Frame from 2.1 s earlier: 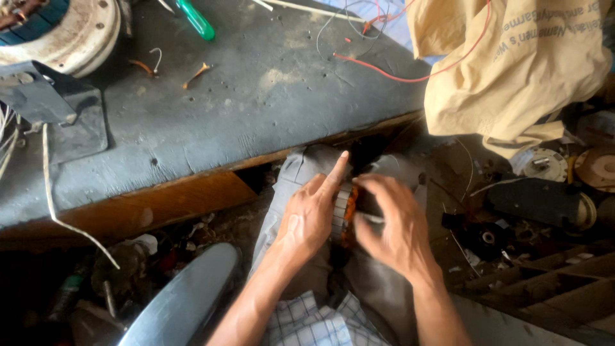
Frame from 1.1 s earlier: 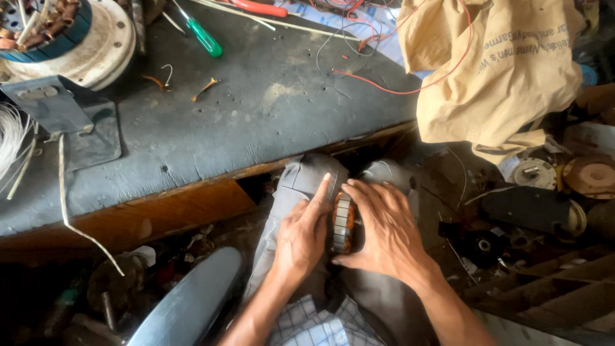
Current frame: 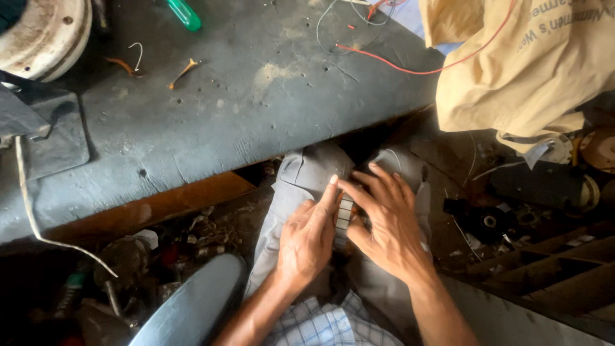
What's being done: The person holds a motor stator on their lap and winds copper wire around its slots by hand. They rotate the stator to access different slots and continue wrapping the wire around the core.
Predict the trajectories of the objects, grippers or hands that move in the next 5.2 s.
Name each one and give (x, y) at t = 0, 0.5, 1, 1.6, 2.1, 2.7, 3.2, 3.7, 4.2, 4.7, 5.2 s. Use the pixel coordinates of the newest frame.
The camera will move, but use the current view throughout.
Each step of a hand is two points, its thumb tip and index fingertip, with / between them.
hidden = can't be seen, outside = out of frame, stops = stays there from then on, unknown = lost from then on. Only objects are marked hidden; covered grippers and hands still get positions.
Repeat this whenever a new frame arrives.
motor stator with orange copper windings: (346, 220) (344, 218) (348, 242) (371, 256) (300, 150) (285, 67) (271, 58) (270, 45) (268, 36) (280, 47) (280, 34)
left hand: (332, 213)/(330, 177) (328, 214)/(326, 175) (329, 227)/(330, 187) (353, 289)/(390, 224) (261, 146)/(181, 12) (258, 51)/outside (268, 67)/outside (258, 49)/outside (271, 57)/outside (287, 51)/outside (290, 55)/outside
right hand: (356, 223)/(342, 179) (351, 216)/(336, 183) (342, 283)/(354, 192) (347, 299)/(390, 208) (299, 206)/(292, 48) (292, 132)/outside (280, 53)/outside (263, 44)/(261, 27) (280, 61)/(278, 45) (368, 18)/(370, 10) (346, 22)/(350, 19)

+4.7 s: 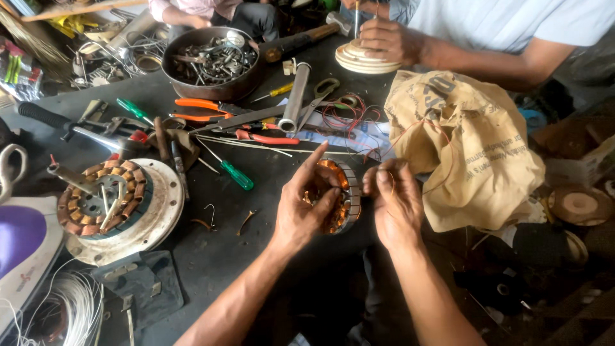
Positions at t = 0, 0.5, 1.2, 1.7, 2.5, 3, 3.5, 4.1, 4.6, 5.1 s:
motor stator with orange copper windings: (332, 197) (333, 192) (336, 198) (339, 201) (342, 206) (343, 210) (347, 212) (336, 202) stops
left hand: (335, 196)/(326, 143) (340, 201)/(321, 149) (376, 211)/(354, 161) (372, 207)/(370, 167) (413, 229)/(383, 174) (385, 204)/(386, 171) (324, 182)/(356, 170) (275, 182)/(306, 160) (267, 182)/(297, 163) (255, 195)/(285, 178)
right hand: (383, 174)/(382, 169) (365, 170)/(366, 166) (363, 174)/(363, 169) (368, 169)/(376, 180) (369, 161)/(376, 182) (357, 177)/(366, 183) (371, 193)/(378, 183) (361, 183)/(359, 179) (359, 192)/(362, 183) (357, 192)/(356, 185)

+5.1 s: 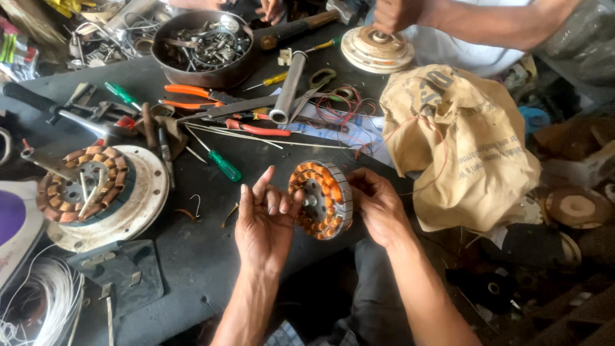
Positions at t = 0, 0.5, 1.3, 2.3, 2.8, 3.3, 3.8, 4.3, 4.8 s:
left hand: (241, 187)/(272, 170) (240, 199)/(278, 189) (269, 187)/(315, 172) (296, 200)/(326, 166) (304, 202)/(328, 165) (301, 204)/(338, 169) (290, 199)/(335, 166) (269, 180)/(327, 189) (268, 176)/(321, 190)
right hand: (348, 188)/(346, 181) (336, 207)/(342, 168) (324, 220)/(320, 214) (361, 185)/(357, 183) (360, 189)/(357, 181) (357, 186)/(357, 181) (355, 183)/(353, 180) (357, 185)/(353, 179) (354, 184)/(347, 180)

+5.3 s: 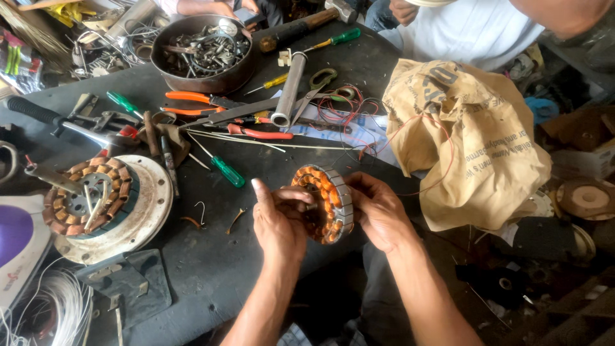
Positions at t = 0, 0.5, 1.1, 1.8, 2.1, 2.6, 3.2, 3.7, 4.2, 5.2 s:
left hand: (253, 185)/(303, 196) (251, 191)/(297, 202) (273, 207)/(298, 179) (343, 204)/(318, 161) (342, 200)/(313, 160) (341, 191)/(316, 160) (344, 195)/(330, 162) (336, 203)/(331, 164) (331, 183)/(321, 149) (315, 199)/(291, 161)
right hand: (351, 188)/(346, 186) (333, 202)/(326, 184) (303, 220)/(300, 216) (344, 193)/(346, 185) (350, 190)/(353, 184) (356, 191)/(357, 189) (354, 186)/(350, 178) (356, 183)/(352, 177) (353, 181)/(351, 176) (353, 189)/(351, 178)

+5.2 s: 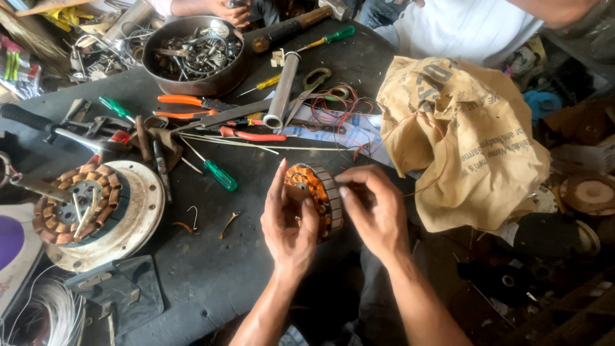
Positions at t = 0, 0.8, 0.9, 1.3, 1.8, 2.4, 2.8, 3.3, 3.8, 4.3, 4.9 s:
motor stator with orange copper windings: (313, 202) (313, 206) (311, 205) (315, 214) (310, 208) (309, 200) stops
left hand: (305, 200)/(279, 161) (347, 271)/(310, 190) (347, 278)/(309, 192) (344, 246)/(318, 169) (257, 234)/(288, 180) (253, 227)/(290, 175) (251, 227)/(289, 174) (251, 225)/(288, 173) (251, 221)/(288, 171) (244, 218)/(288, 171) (254, 224)/(288, 172)
right hand: (343, 189)/(340, 178) (318, 206)/(321, 201) (318, 206)/(319, 201) (319, 210)/(318, 202) (320, 209)/(318, 204) (313, 199)/(317, 196) stops

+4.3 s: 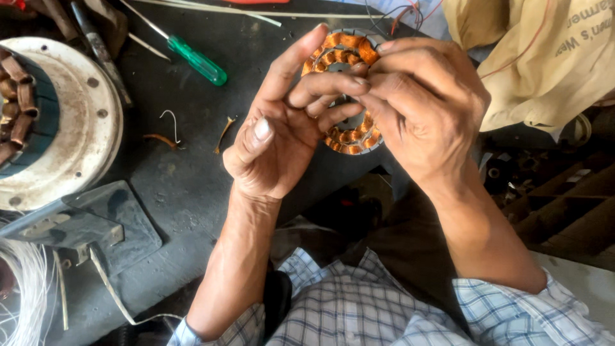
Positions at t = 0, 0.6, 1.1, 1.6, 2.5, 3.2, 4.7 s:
left hand: (267, 128)/(315, 45) (284, 137)/(318, 46) (274, 134)/(318, 49) (267, 134)/(320, 45) (245, 119)/(322, 14) (369, 180)/(336, 27) (385, 107)/(375, 44)
right hand: (357, 87)/(369, 83) (360, 88)/(369, 84) (364, 87)/(372, 85) (366, 83)/(374, 82) (355, 94)/(350, 82) (395, 98)/(402, 81) (377, 63)/(381, 47)

